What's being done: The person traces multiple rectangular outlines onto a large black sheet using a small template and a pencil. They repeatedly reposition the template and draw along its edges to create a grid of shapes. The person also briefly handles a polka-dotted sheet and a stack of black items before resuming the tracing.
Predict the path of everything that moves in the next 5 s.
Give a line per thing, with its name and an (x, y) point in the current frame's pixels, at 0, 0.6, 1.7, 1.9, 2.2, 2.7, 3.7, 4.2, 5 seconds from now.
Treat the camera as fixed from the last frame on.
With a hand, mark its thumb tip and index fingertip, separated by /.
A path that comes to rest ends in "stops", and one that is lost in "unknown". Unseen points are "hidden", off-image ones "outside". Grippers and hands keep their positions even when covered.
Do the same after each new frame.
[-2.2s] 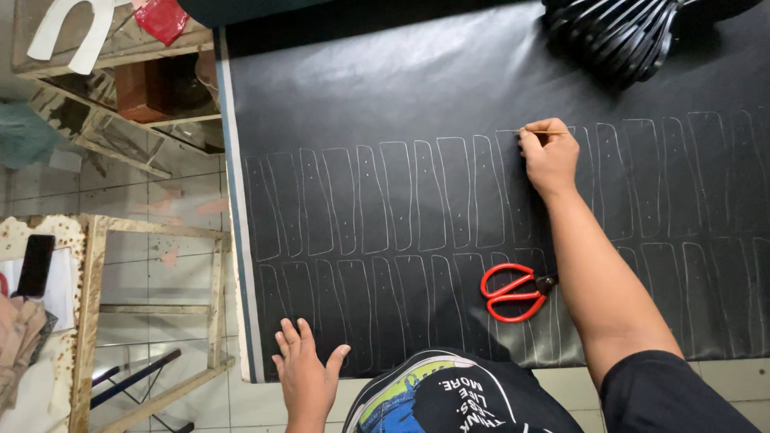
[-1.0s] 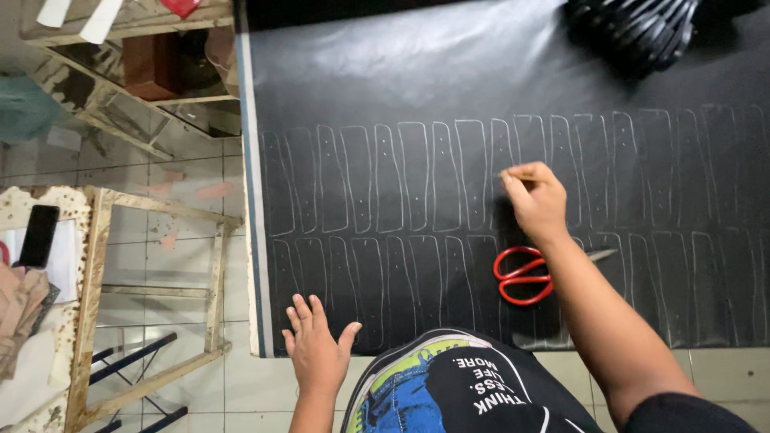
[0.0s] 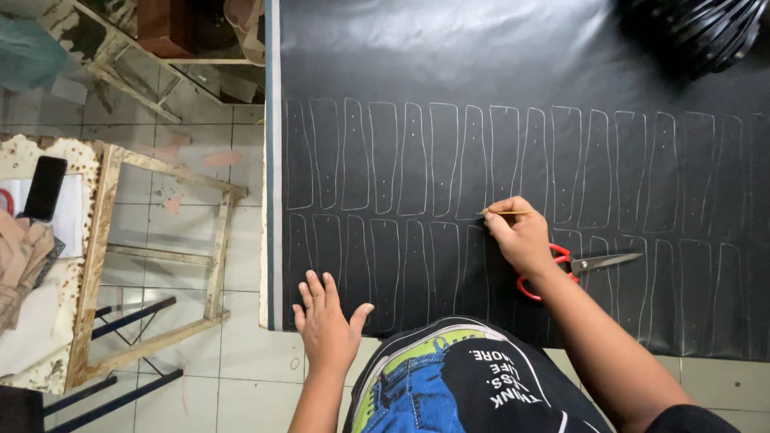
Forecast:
thin yellowish pencil: (505, 213) (493, 167) (440, 210) (438, 212) (428, 142) (418, 113) (374, 173) (351, 101) (314, 202)
left hand: (370, 305)/(324, 276) (369, 305)/(324, 276) (286, 240)/(254, 233) (286, 241)/(256, 236) (288, 242)/(257, 237) (289, 245)/(257, 239) (286, 245)/(253, 237) stops
right hand: (487, 214)/(488, 211) (481, 168)/(482, 165) (424, 212)/(426, 207) (424, 214)/(424, 211) (413, 142)/(417, 141) (400, 111)/(404, 111) (362, 173)/(364, 171) (337, 103)/(339, 102) (303, 207)/(303, 202)

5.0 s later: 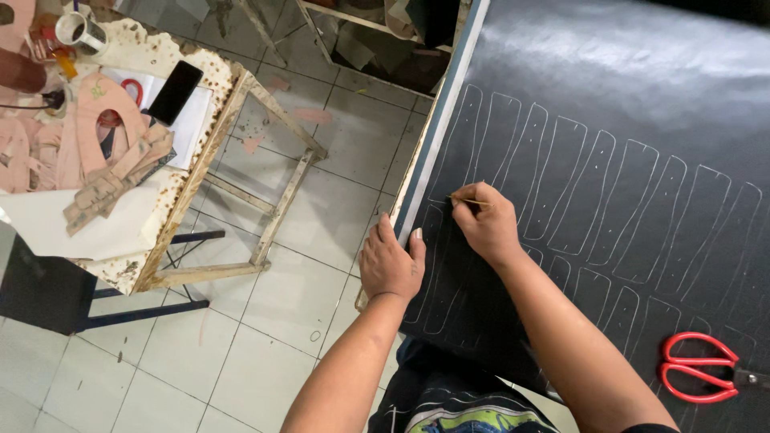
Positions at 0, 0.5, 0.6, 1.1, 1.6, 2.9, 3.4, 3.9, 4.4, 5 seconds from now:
thin yellowish pencil: (470, 201) (509, 224) (508, 224) (524, 210) hidden outside outside outside outside hidden
left hand: (417, 233)/(381, 213) (419, 224)/(383, 205) (418, 220)/(382, 202) (427, 254)/(423, 205) (419, 280)/(440, 252) (431, 316)/(421, 272) outside outside outside outside
right hand: (456, 202)/(458, 196) (486, 235)/(487, 230) (489, 246)/(495, 239) (506, 230)/(527, 224) (458, 228)/(483, 223) outside outside outside outside outside

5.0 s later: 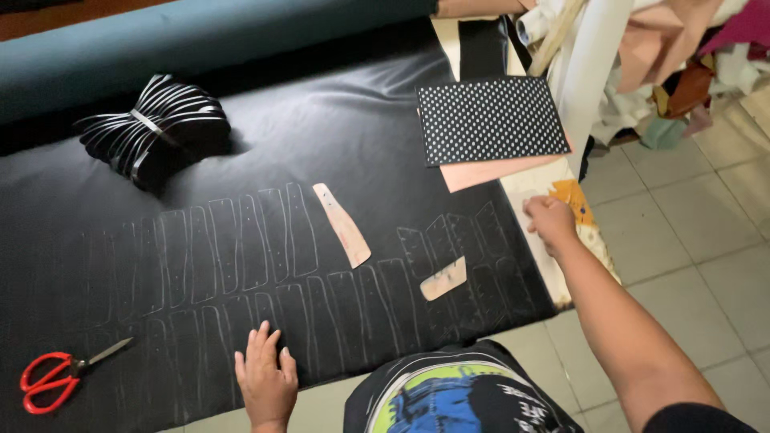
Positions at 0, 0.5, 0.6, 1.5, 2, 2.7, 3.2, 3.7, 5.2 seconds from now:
black polka-dot sheet stacked with a pink sheet: (493, 123) (487, 99) (485, 98) (205, 347) outside outside outside outside hidden
left hand: (286, 350)/(274, 331) (333, 364)/(312, 357) (341, 363)/(321, 355) outside outside outside outside outside (267, 396)/(274, 362)
right hand: (527, 201)/(526, 200) (536, 108)/(530, 122) (527, 103)/(526, 113) (307, 310)/(317, 318) outside/(91, 432) outside outside outside outside

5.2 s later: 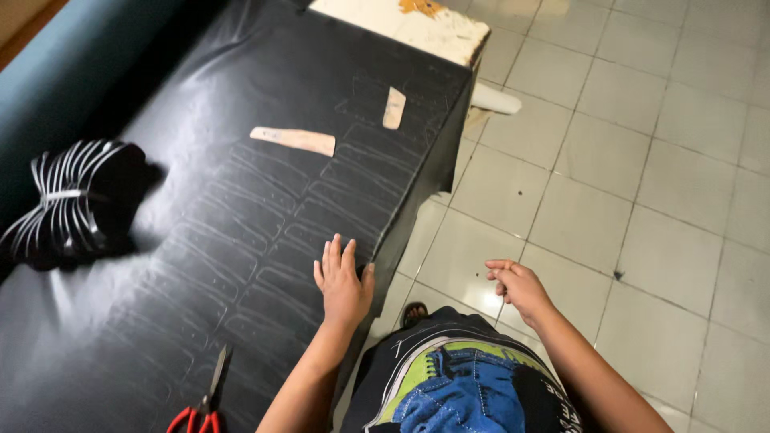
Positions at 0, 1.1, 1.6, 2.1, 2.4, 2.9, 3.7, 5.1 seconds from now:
thin yellowish pencil: hidden (390, 105) (392, 105) (374, 31) (361, 34) hidden hidden hidden
small notched beige template: (395, 108) (385, 107) (390, 110) (367, 37) (346, 52) (349, 57) stops
left hand: (369, 268)/(350, 242) (361, 207)/(335, 198) (338, 142)/(311, 134) (336, 145)/(311, 136) (347, 113)/(327, 103) (359, 66)/(333, 53) stops
right hand: (497, 272)/(487, 266) (402, 119)/(381, 104) (407, 120)/(395, 104) (370, 39)/(378, 43) (357, 39)/(357, 38) (371, 58)/(356, 55) (374, 52)/(359, 49) (370, 57)/(358, 52)

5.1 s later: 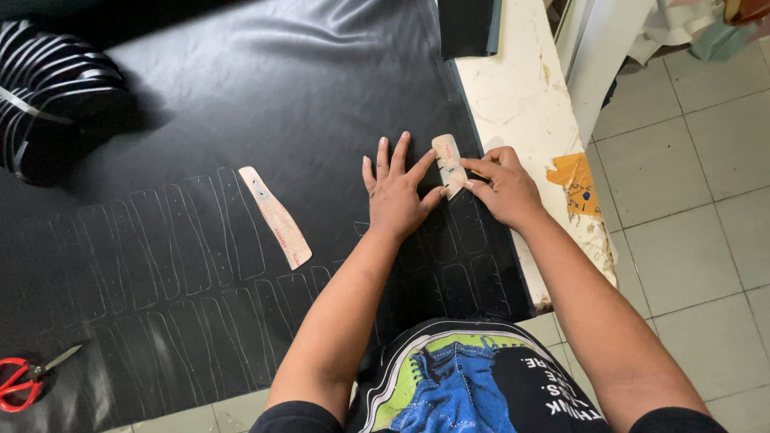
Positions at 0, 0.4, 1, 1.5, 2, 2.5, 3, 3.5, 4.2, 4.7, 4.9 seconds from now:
thin yellowish pencil: hidden hidden hidden (463, 172) (453, 154) (450, 137) (448, 118) (483, 152) (477, 183) (473, 161) (484, 160)
left hand: (444, 194)/(434, 153) (442, 196)/(443, 169) (479, 218)/(460, 191) (480, 217)/(461, 187) (476, 211)/(456, 180) (471, 204)/(463, 186) (460, 192)/(461, 193) (447, 186)/(457, 181) (448, 182)/(448, 163) stops
right hand: (466, 186)/(463, 164) (468, 187)/(464, 164) (449, 178)/(451, 179) (448, 178)/(452, 176) (446, 159)/(446, 158) (444, 143)/(445, 142) (440, 122)/(439, 121) (472, 154)/(469, 151) (465, 188)/(463, 184) (466, 163)/(462, 159) (482, 152)/(473, 158)

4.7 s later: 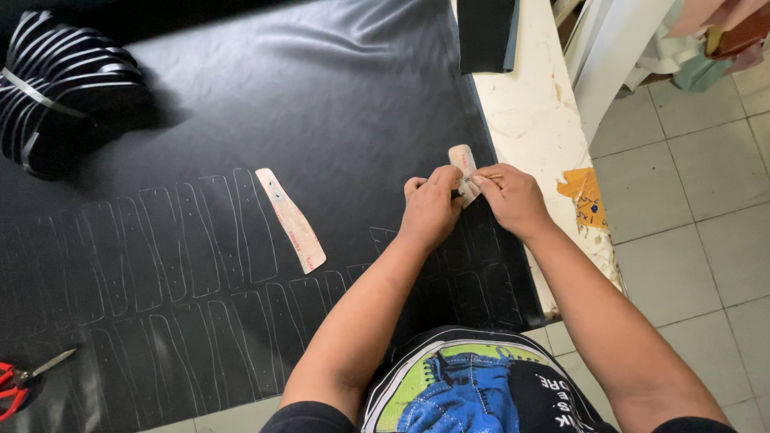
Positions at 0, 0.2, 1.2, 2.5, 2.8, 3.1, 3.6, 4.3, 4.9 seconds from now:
thin yellowish pencil: (487, 177) (495, 177) hidden (464, 197) (465, 197) (465, 197) (467, 193) (435, 196) (444, 150)
small notched beige template: (464, 174) (464, 175) (438, 180) stops
left hand: (460, 201)/(460, 178) (458, 201)/(459, 178) (429, 206)/(423, 184) (429, 210)/(423, 186) (429, 209)/(422, 187) (429, 209)/(423, 186) (443, 218)/(442, 206) (463, 230)/(442, 202) (452, 228)/(447, 203)
right hand: (481, 178)/(476, 175) (495, 168)/(485, 174) (467, 205)/(450, 184) (465, 210)/(451, 188) (463, 210)/(449, 188) (464, 211)/(450, 189) (459, 200)/(456, 188) (431, 194)/(434, 199) (439, 152)/(439, 152)

